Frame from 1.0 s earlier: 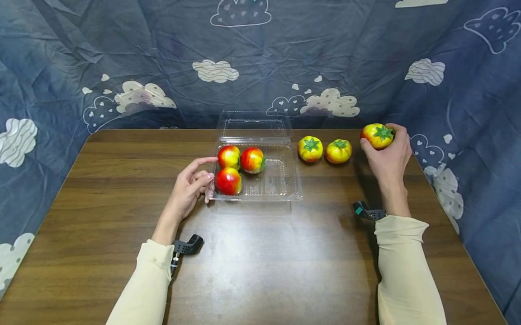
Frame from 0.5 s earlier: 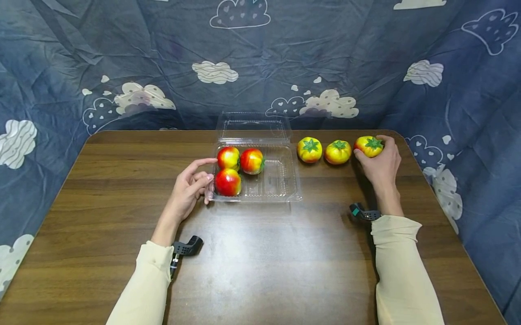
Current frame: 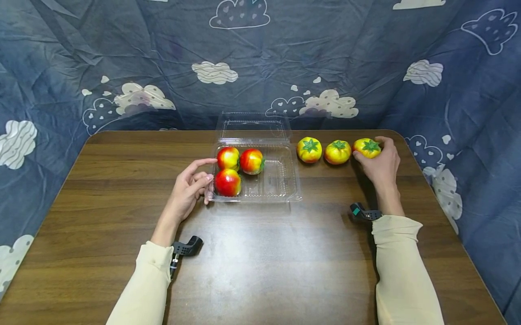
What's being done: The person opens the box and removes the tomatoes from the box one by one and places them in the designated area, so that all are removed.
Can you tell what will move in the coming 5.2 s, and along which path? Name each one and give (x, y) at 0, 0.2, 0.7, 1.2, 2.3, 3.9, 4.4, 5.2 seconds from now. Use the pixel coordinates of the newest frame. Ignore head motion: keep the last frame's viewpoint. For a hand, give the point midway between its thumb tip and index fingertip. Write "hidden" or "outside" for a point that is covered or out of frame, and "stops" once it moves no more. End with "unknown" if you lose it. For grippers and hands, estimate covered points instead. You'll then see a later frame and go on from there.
red and yellow tomato: (252, 162) (252, 162) (252, 162) (252, 162) (252, 162) (252, 165) (256, 153) (271, 156)
right hand: (374, 144) (375, 140) (374, 134) (357, 132) (295, 128) (256, 162) (261, 148) (275, 151)

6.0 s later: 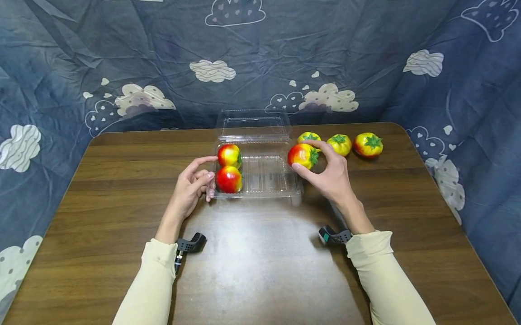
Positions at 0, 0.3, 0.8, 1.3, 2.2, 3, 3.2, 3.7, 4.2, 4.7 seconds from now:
red and yellow tomato: (303, 157) (312, 154) (317, 163) (317, 168) stops
right hand: (306, 153) (316, 152) (319, 160) (320, 166) (319, 158) (299, 155) (291, 151) (261, 150) (248, 158) (244, 167)

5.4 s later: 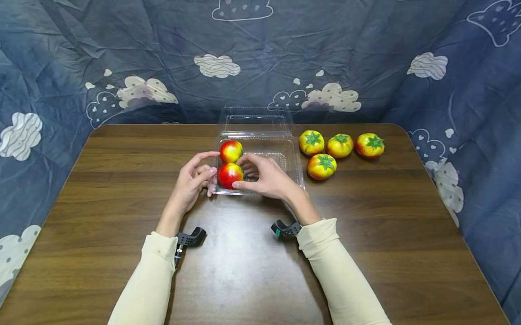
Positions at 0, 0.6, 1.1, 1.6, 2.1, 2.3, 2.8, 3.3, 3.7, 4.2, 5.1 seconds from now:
red and yellow tomato: (230, 176) (232, 176) (232, 175) (233, 176) (234, 173) (236, 168) (239, 163) (243, 161) (247, 160) (259, 152) (282, 147)
right hand: (243, 176) (245, 175) (240, 175) (241, 175) (242, 172) (243, 168) (244, 163) (247, 161) (250, 159) (261, 151) (283, 145)

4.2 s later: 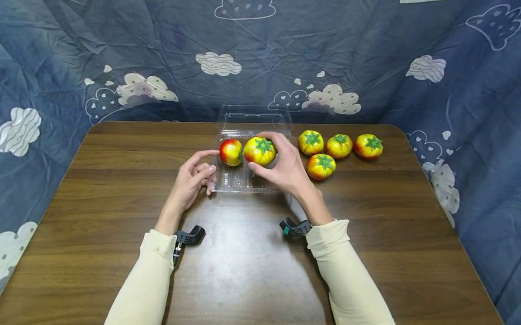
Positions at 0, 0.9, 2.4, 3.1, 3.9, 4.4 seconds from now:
red and yellow tomato: (260, 152) (282, 147) (351, 160) (347, 166) (350, 166) (353, 168)
right hand: (262, 151) (284, 145) (353, 158) (347, 166) (347, 164) (351, 158)

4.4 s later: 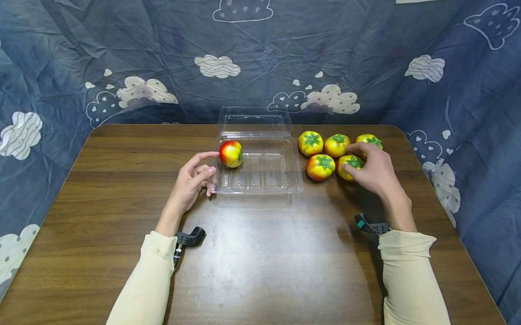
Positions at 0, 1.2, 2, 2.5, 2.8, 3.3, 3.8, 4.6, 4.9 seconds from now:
right hand: (351, 158) (345, 149) (298, 143) (265, 135) (247, 138) (239, 149) (238, 153) (240, 150) (241, 147)

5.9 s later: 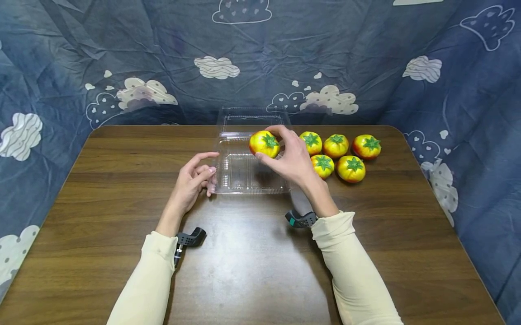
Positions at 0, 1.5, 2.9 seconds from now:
red and yellow tomato: (265, 144) (386, 153) (378, 165)
right hand: (269, 143) (388, 148) (376, 161)

